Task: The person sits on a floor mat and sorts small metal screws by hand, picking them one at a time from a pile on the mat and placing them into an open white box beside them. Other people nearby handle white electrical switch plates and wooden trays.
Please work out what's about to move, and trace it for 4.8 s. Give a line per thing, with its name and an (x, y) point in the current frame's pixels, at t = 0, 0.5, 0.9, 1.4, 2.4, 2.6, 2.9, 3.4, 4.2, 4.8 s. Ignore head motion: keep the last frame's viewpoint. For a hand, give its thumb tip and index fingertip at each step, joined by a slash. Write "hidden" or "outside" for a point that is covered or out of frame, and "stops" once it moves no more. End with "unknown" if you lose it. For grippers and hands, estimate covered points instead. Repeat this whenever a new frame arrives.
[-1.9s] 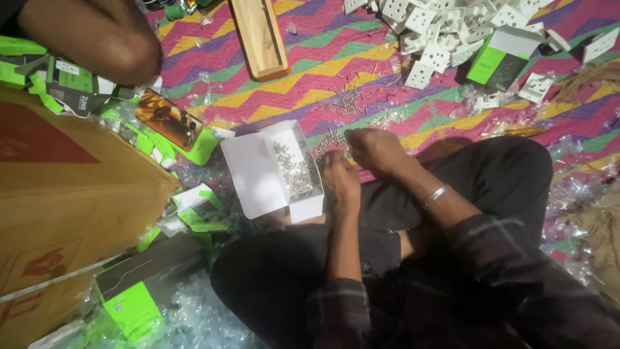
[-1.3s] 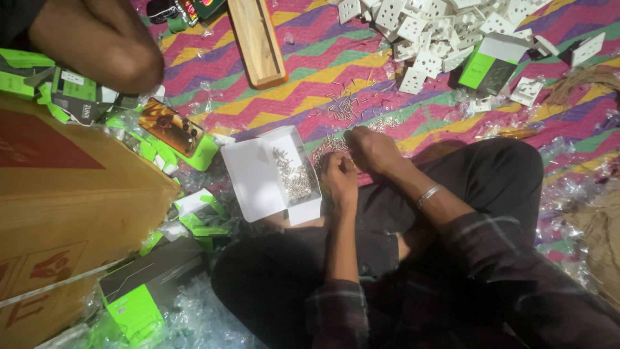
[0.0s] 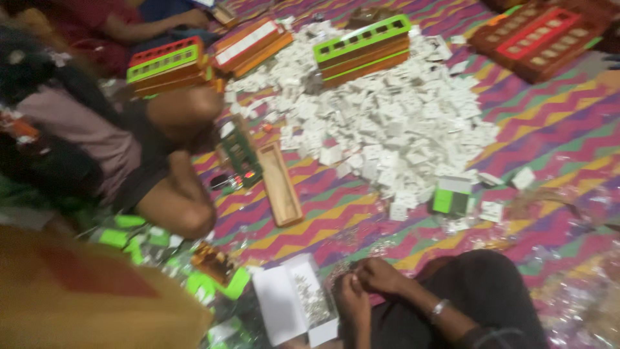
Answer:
left hand: (354, 277)/(354, 276) (353, 264)/(358, 267) (355, 267)/(354, 267) (345, 272)/(353, 270) (349, 272)/(348, 278) (347, 272)/(346, 277) (349, 276)/(349, 281) (346, 282)/(338, 272) (346, 269)/(343, 260) (349, 269)/(349, 264)
right hand: (357, 273)/(356, 274) (360, 274)/(363, 274) (359, 272)/(360, 274) (353, 290)/(355, 281) (359, 262)/(362, 261) (350, 285)/(350, 278) (351, 288)/(350, 280) (346, 276)/(347, 270) (340, 280)/(335, 276) (349, 278)/(347, 276)

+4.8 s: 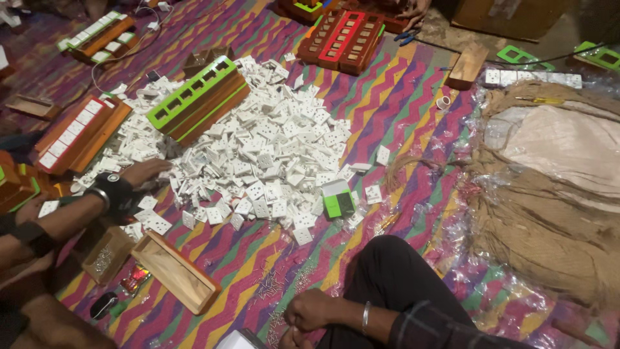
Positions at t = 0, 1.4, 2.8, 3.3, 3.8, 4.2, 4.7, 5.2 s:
left hand: (290, 314)/(290, 308) (287, 313)/(287, 312) (285, 317)/(280, 314) (286, 320)/(291, 313) (295, 318)/(298, 319) (303, 318)/(305, 320) (310, 329)/(300, 322) (312, 330)/(304, 324)
right hand: (293, 324)/(292, 323) (289, 326)/(291, 322) (288, 320)/(292, 324) (292, 329)/(290, 326) (302, 285)/(303, 282) (306, 326)/(302, 318) (297, 301)/(295, 291) (306, 331)/(304, 317)

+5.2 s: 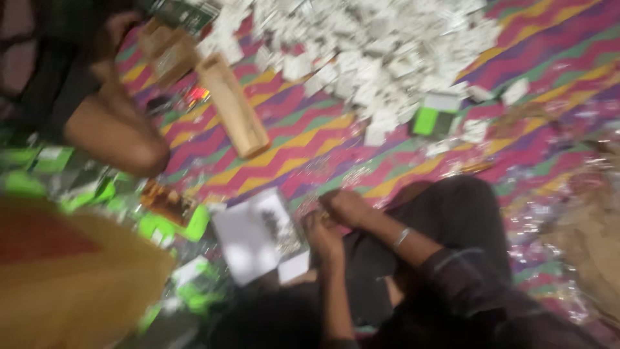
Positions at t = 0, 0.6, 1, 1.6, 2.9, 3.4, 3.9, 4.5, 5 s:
left hand: (328, 220)/(324, 212) (321, 216)/(316, 212) (317, 216)/(313, 212) (316, 213)/(309, 204) (320, 204)/(317, 198) (314, 207)/(313, 202) (316, 205)/(314, 203) (310, 209)/(308, 207) (313, 207)/(313, 208)
right hand: (325, 218)/(328, 207) (319, 212)/(317, 205) (319, 219)/(317, 211) (318, 215)/(313, 204) (314, 211)/(306, 202) (315, 210)/(312, 204) (317, 203)/(312, 202) (314, 213)/(311, 209) (318, 211)/(313, 210)

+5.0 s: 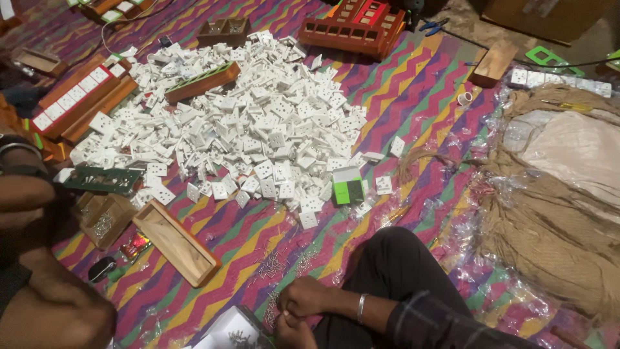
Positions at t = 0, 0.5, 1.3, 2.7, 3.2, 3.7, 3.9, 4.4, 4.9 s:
small metal screws: (285, 312) (284, 312) hidden hidden hidden hidden hidden (285, 316) (307, 305)
left hand: (285, 307)/(287, 308) (285, 306)/(286, 306) (278, 298)/(282, 297) (275, 306)/(278, 306) (276, 304)/(272, 306) (277, 310)/(279, 308) (285, 313)/(286, 313) (294, 313)/(300, 315) (307, 304)/(309, 306)
right hand: (289, 310)/(285, 311) (289, 303)/(284, 306) (287, 314)/(286, 312) (283, 313)/(281, 311) (282, 313)/(281, 312) (284, 313)/(280, 312) (291, 311)/(280, 309) (302, 278)/(304, 276) (312, 308)/(313, 303)

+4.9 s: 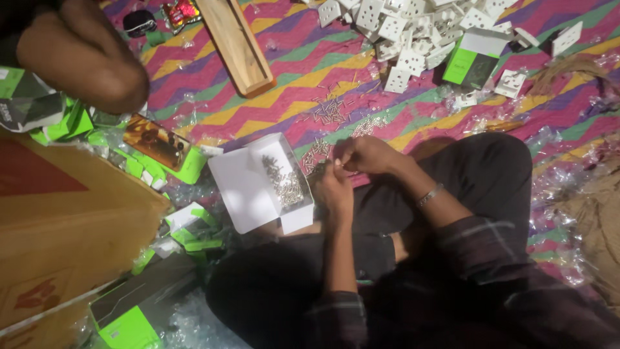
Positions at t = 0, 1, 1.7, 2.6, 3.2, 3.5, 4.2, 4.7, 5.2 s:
left hand: (337, 163)/(337, 165) (331, 164)/(329, 161) (315, 151)/(317, 146) (316, 149)/(312, 140) (318, 153)/(316, 149) (317, 149)/(316, 145) (321, 151)/(319, 151) (315, 147)/(318, 149) (310, 141)/(315, 144)
right hand: (342, 168)/(344, 164) (335, 168)/(331, 157) (318, 170)/(315, 162) (317, 155)/(322, 158) (318, 156)/(319, 156) (316, 157)/(316, 153) (319, 154)/(319, 154) (317, 161)/(316, 157) (321, 158)/(316, 151)

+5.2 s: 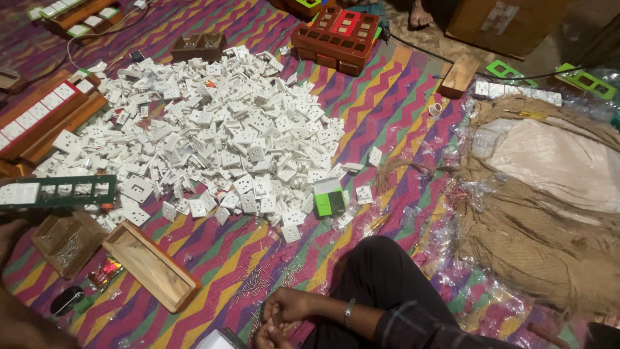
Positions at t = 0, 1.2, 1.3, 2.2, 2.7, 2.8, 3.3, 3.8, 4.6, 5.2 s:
left hand: (257, 314)/(264, 313) (262, 322)/(272, 318) (261, 322)/(274, 317) (280, 319)/(272, 317) (284, 328)/(271, 322) (280, 327)/(270, 321) (279, 325)/(275, 322) (285, 323)/(284, 321) (270, 324)/(293, 328) (281, 322)/(285, 323)
right hand: (273, 325)/(267, 320) (272, 326)/(268, 323) (272, 325)/(268, 321) (281, 314)/(283, 308) (288, 322)/(279, 313) (286, 323)/(272, 314) (283, 326)/(278, 322) (287, 318)/(282, 316) (288, 306)/(287, 307) (295, 324)/(291, 319)

